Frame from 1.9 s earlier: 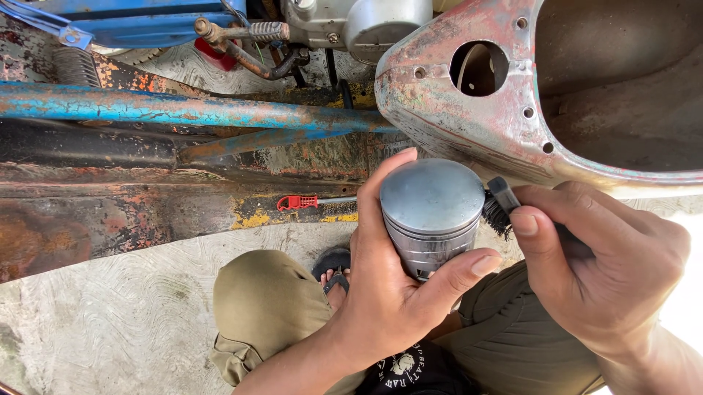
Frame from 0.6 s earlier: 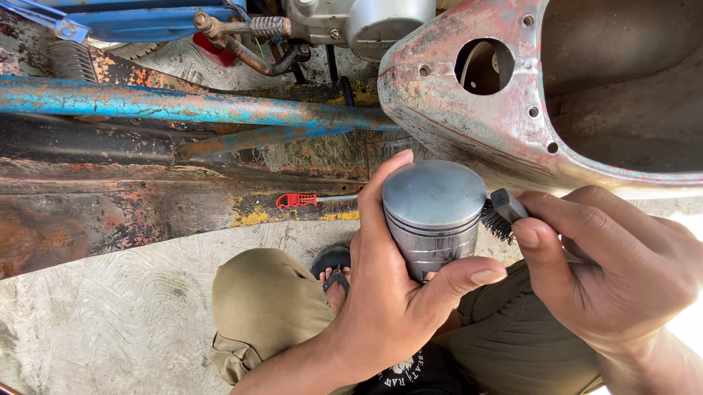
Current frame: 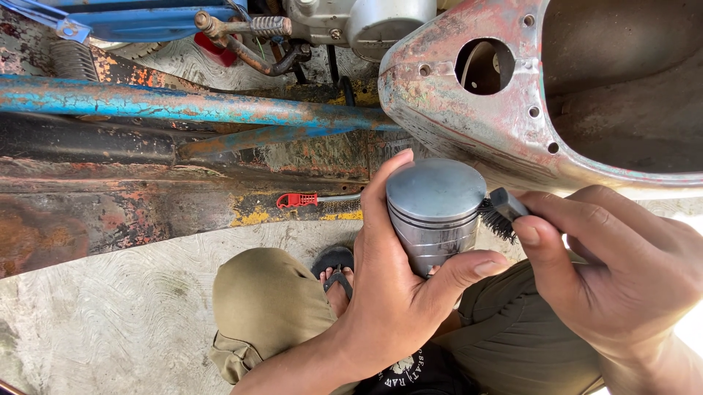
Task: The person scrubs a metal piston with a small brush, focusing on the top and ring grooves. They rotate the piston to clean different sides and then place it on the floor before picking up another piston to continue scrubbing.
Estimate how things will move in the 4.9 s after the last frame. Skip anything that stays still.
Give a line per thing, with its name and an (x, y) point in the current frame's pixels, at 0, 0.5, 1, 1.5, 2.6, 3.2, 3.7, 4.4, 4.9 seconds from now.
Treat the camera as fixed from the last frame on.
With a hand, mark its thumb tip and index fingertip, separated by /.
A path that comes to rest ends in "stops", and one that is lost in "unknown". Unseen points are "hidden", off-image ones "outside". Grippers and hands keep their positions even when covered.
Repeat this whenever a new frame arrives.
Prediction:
shiny metal piston: (435, 214) (438, 216) (433, 224) (430, 223) (422, 221) (418, 216) (424, 217) (421, 219) (427, 217)
small black brush: (525, 219) (534, 218) (526, 224) (521, 231) (511, 218) (506, 218) (511, 215) (509, 216) (510, 235)
left hand: (491, 258)/(402, 154) (490, 256)/(404, 155) (483, 253)/(400, 165) (478, 249)/(391, 167) (473, 237)/(376, 171) (469, 233)/(372, 168) (473, 235)/(379, 165) (474, 236)/(379, 168) (472, 245)/(384, 167)
right hand: (532, 211)/(526, 199) (535, 210)/(535, 199) (524, 222)/(528, 203) (515, 233)/(517, 208) (512, 210)/(515, 204) (507, 215)/(509, 210) (513, 212)/(514, 205) (510, 215)/(511, 200) (508, 234)/(504, 214)

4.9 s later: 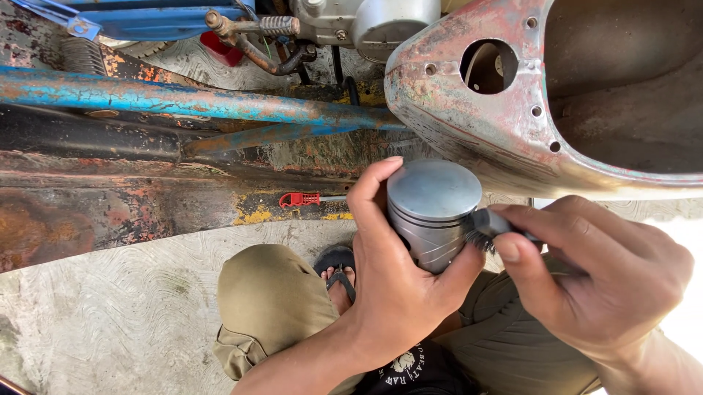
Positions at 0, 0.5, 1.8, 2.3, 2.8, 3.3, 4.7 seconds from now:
small black brush: (514, 230) (510, 229) (528, 219) (522, 217) (521, 218) (522, 214) (515, 211)
left hand: (476, 240)/(391, 162) (469, 239)/(394, 161) (474, 230)/(401, 152) (474, 229)/(398, 150) (474, 231)/(395, 152) (475, 226)/(391, 154) (472, 221)/(387, 151)
right hand: (512, 229)/(508, 210) (505, 226)/(502, 210) (526, 211)/(524, 202) (521, 208)/(522, 197) (518, 210)/(521, 203) (520, 206)/(523, 201) (507, 204)/(514, 201)

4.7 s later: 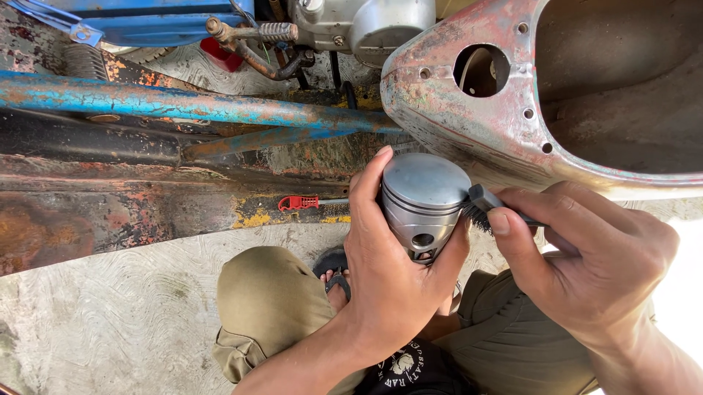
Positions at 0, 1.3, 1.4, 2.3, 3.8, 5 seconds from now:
small black brush: (507, 211) (508, 205) (505, 210) (509, 209) (502, 220) (495, 225)
left hand: (466, 220)/(382, 153) (465, 215)/(379, 151) (463, 218)/(377, 151) (466, 218)/(379, 153) (458, 224)/(380, 154) (453, 230)/(378, 154)
right hand: (500, 204)/(507, 201) (503, 198)/(505, 197) (501, 203)/(504, 204) (506, 202)/(506, 203) (499, 220)/(502, 204) (489, 227)/(494, 202)

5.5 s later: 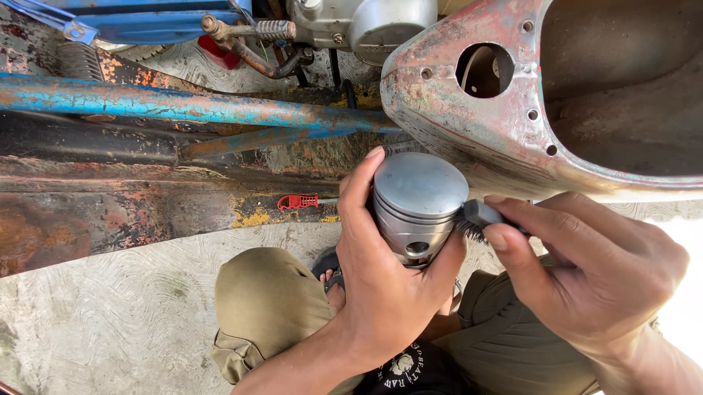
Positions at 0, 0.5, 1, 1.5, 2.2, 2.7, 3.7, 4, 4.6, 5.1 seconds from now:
shiny metal piston: (420, 206) (419, 208) (423, 206) (422, 209) (438, 220) (447, 234) (455, 245) (454, 245) (447, 240) (428, 223)
small black brush: (502, 221) (507, 217) (496, 231) (527, 233) (542, 211) (540, 244) (545, 247) (548, 242) (540, 237) (530, 216)
left hand: (458, 228)/(372, 155) (463, 223)/(368, 158) (460, 233)/(377, 157) (466, 230)/(383, 150) (493, 266)/(437, 162) (503, 288)/(458, 172) (507, 294)/(465, 183) (504, 292)/(465, 184) (499, 289)/(456, 178) (478, 246)/(419, 162)
right hand: (498, 219)/(500, 201) (504, 217)/(507, 201) (486, 235)/(491, 209) (525, 236)/(514, 209) (536, 218)/(535, 191) (555, 270)/(524, 225) (555, 273)/(556, 231) (559, 268)/(561, 224) (547, 259)/(551, 224) (517, 231)/(541, 203)

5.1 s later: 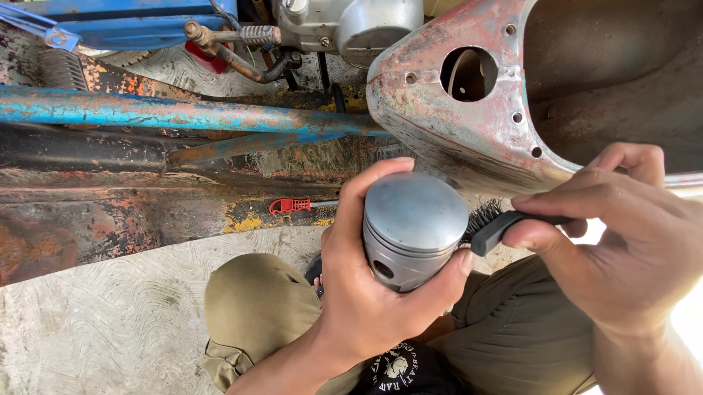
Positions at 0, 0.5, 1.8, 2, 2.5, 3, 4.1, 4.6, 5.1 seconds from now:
shiny metal piston: (414, 228) (423, 229) (425, 237) (422, 233) (426, 235) (437, 236) (460, 250) (459, 252) (448, 240)
small black brush: (516, 218) (509, 231) (521, 222) (508, 238) (518, 228) (545, 196) (540, 146) (501, 190) (511, 189)
left hand: (464, 251)/(404, 167) (465, 257)/(415, 170) (477, 263)/(427, 175) (463, 268)/(418, 173) (472, 266)/(429, 173) (474, 266)/(443, 180) (486, 281)/(463, 196) (491, 300)/(486, 203) (481, 279)/(470, 189)
right hand: (503, 234)/(527, 205) (501, 249)/(519, 218) (516, 238)/(535, 210) (500, 258)/(522, 224) (515, 247)/(531, 215) (545, 173)/(552, 172) (484, 136)/(520, 148) (484, 192)/(505, 183) (478, 194)/(503, 177)

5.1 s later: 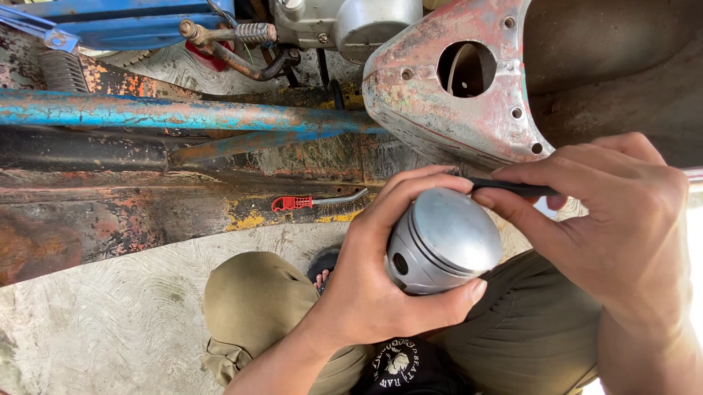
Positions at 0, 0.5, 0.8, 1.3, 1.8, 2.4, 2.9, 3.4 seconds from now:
shiny metal piston: (442, 241) (392, 231) (372, 231) (337, 239) (338, 245) (337, 246) hidden hidden
small black brush: (509, 188) (590, 116) (565, 138) (564, 148) (590, 134) (482, 205) (467, 237) (574, 166)
left hand: (476, 281)/(464, 189) (432, 265)/(412, 187) (400, 251)/(382, 199) (340, 258)/(329, 218) (343, 260)/(330, 226) (338, 262)/(332, 228) (435, 269)/(410, 200) (483, 220)/(486, 202)
right hand: (475, 193)/(501, 175) (634, 128)/(603, 114) (601, 176)/(615, 118) (596, 181)/(603, 134) (600, 184)/(616, 134) (517, 242)/(490, 192) (495, 256)/(475, 230) (617, 174)/(700, 54)

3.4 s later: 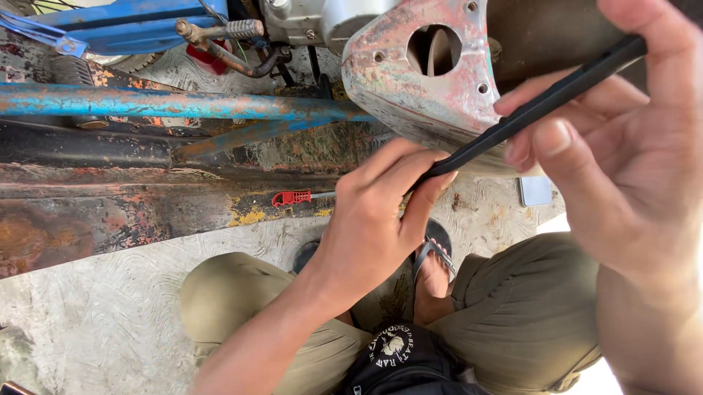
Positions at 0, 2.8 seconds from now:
small black brush: (522, 118) (524, 93)
right hand: (557, 121)/(618, 11) (538, 74)/(558, 52)

